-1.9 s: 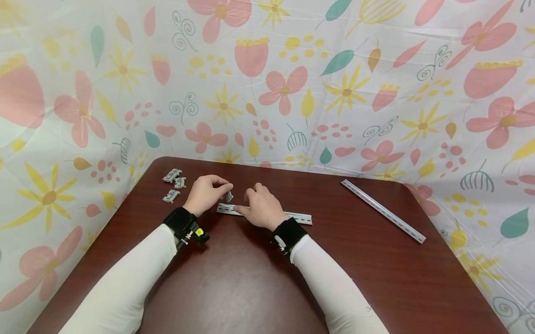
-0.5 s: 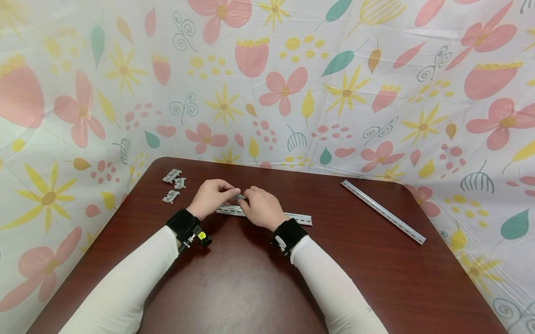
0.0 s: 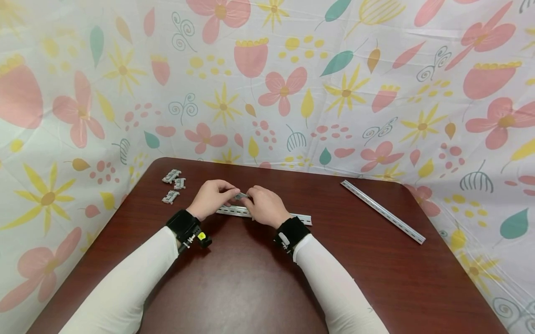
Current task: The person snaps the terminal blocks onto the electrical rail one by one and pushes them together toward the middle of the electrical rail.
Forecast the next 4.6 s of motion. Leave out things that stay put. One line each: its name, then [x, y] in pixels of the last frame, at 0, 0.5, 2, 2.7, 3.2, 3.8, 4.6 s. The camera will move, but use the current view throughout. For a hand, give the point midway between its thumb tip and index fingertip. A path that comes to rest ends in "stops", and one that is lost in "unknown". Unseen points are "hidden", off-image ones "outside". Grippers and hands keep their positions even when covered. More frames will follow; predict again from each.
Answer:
right hand: [253, 203] [254, 203] [258, 196] [258, 194] [261, 192] [254, 203] [255, 211]

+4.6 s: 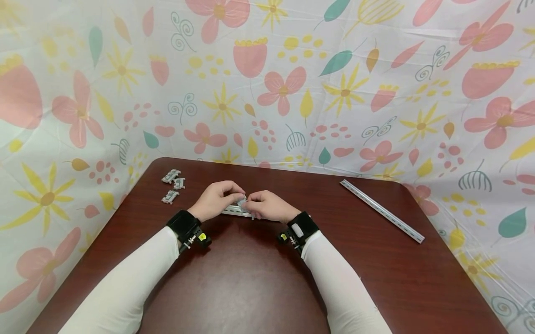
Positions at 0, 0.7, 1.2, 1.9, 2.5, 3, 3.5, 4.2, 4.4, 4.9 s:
gray terminal block: [243, 204] [248, 200] [256, 196] [262, 202] [261, 204] [259, 206] [259, 206] hidden hidden hidden
left hand: [252, 197] [251, 198] [250, 211] [249, 214] stops
right hand: [255, 210] [262, 208] [270, 200] [272, 207] [270, 209] [267, 214] stops

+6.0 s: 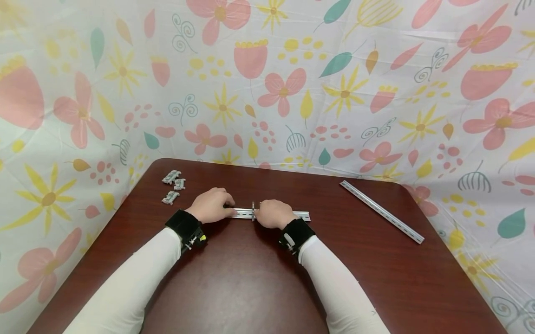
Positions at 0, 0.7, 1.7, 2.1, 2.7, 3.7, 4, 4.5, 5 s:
gray terminal block: [171, 197] hidden hidden hidden hidden [196, 188] [201, 189] [208, 192] [211, 192]
left hand: [243, 210] [195, 191] [180, 197] [180, 201] [182, 200] [199, 195] [205, 196] [211, 198] [214, 198]

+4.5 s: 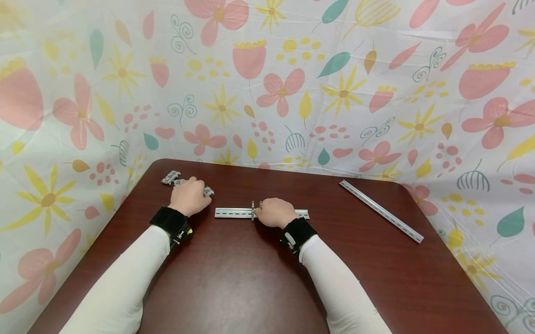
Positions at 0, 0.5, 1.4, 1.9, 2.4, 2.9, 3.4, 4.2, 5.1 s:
gray terminal block: [207, 192] [211, 192] [217, 190] [226, 191] [236, 193] [240, 196] [242, 198] [250, 188] [247, 189]
left hand: [211, 199] [213, 199] [221, 196] [233, 195] [243, 195] [249, 199] [251, 200] [251, 196] [249, 193]
right hand: [267, 214] [269, 214] [269, 209] [264, 202] [258, 201] [257, 200] [257, 200] [265, 191] [262, 191]

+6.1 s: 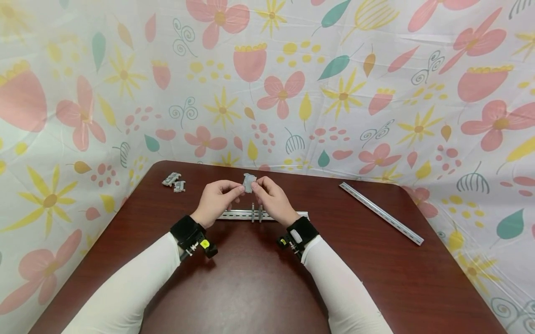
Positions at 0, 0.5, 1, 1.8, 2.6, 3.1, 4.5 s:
gray terminal block: [249, 183] [250, 185] [251, 186] [262, 190] [270, 202] [268, 207] [265, 213]
left hand: [252, 189] [253, 191] [255, 194] [252, 205] [247, 217] stops
right hand: [261, 186] [262, 188] [262, 190] [276, 191] [280, 202] [277, 206] [276, 214]

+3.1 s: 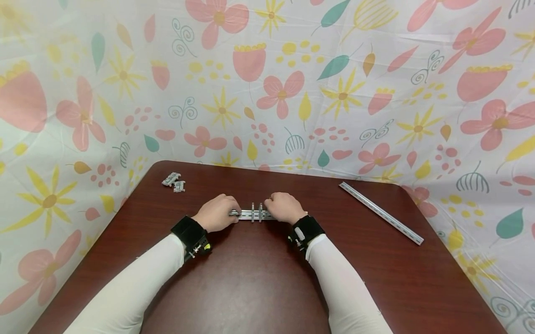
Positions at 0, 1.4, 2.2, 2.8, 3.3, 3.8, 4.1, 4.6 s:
left hand: [248, 218] [246, 220] [248, 214] [247, 216] [247, 216] [250, 218] [256, 219] [260, 218]
right hand: [277, 206] [276, 214] stops

